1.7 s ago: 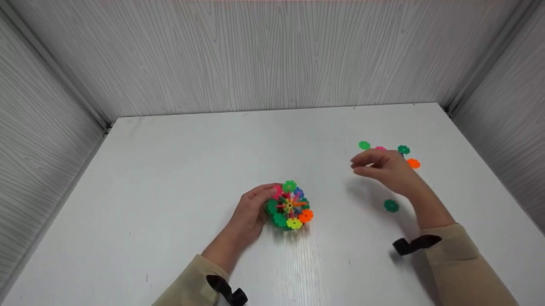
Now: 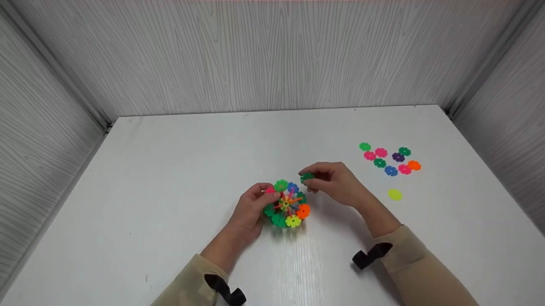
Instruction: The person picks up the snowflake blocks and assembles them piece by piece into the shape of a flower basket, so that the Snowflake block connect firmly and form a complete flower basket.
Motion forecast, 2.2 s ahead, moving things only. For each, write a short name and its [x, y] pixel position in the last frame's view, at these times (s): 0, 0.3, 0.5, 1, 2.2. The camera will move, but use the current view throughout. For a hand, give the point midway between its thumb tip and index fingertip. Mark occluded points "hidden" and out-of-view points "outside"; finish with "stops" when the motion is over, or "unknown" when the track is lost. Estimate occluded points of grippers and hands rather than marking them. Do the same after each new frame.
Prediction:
dark green snowflake block: hidden [299, 181] [297, 182] [295, 183] [290, 187]

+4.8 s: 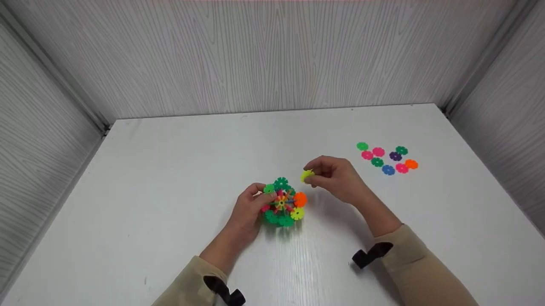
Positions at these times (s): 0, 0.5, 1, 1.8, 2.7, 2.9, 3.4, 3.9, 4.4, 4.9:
multicolored snowflake block basket: hidden [284, 202] [282, 202] [279, 202] [281, 203] [280, 203] [283, 199] [284, 197] [269, 193] [233, 191]
pink snowflake block: hidden [265, 207] [263, 207] [262, 206] hidden hidden [266, 188] [267, 186] [253, 183] [218, 181]
light green snowflake block: hidden [269, 187] [268, 187] [266, 187] [268, 188] [267, 187] [274, 181] [277, 179] [263, 175] [229, 173]
dark green snowflake block: hidden [282, 182] [281, 182] [278, 183] [281, 182] [281, 184] [286, 179] [290, 179] [275, 175] [241, 173]
yellow snowflake block: hidden [295, 183] [291, 187] [288, 187] [289, 187] [289, 188] [296, 186] [299, 186] [284, 182] [248, 181]

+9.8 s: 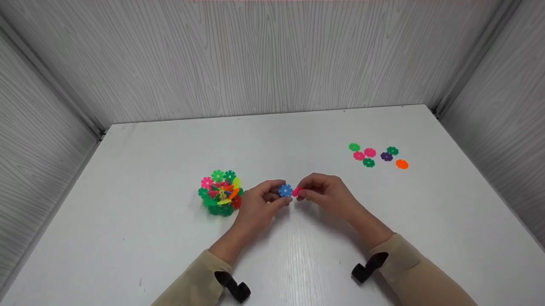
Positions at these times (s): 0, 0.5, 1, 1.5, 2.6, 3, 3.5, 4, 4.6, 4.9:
dark green snowflake block: [369, 162] [369, 162] [369, 162] [369, 162] [369, 162] [368, 164] [367, 168] [309, 181] [299, 185] [298, 187]
right hand: [294, 188] [295, 187] [294, 189] [293, 188] [366, 154] [365, 158] [360, 164] [306, 173] [296, 179] [295, 181]

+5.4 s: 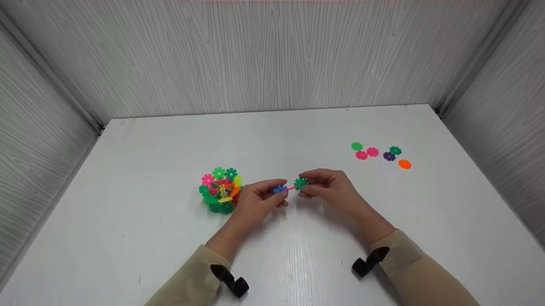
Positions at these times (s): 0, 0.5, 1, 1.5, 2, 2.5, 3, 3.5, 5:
blue snowflake block: [279, 189] [280, 190] [283, 192] [285, 207] [284, 213] [283, 211] [283, 211] [283, 211] [279, 213]
pink snowflake block: [290, 188] [291, 189] [292, 189] [290, 199] [287, 202] stops
dark green snowflake block: [301, 184] [301, 184] [301, 183] [295, 190] [290, 192] [288, 191] [289, 190] [289, 190] [292, 194]
pink snowflake block: [361, 155] [361, 155] [361, 155] [361, 155] [361, 155] [361, 155] [359, 161] [323, 177] [299, 191]
right hand: [298, 179] [297, 179] [298, 177] [294, 184] [312, 172] [360, 150] [354, 154] [318, 174] [294, 188]

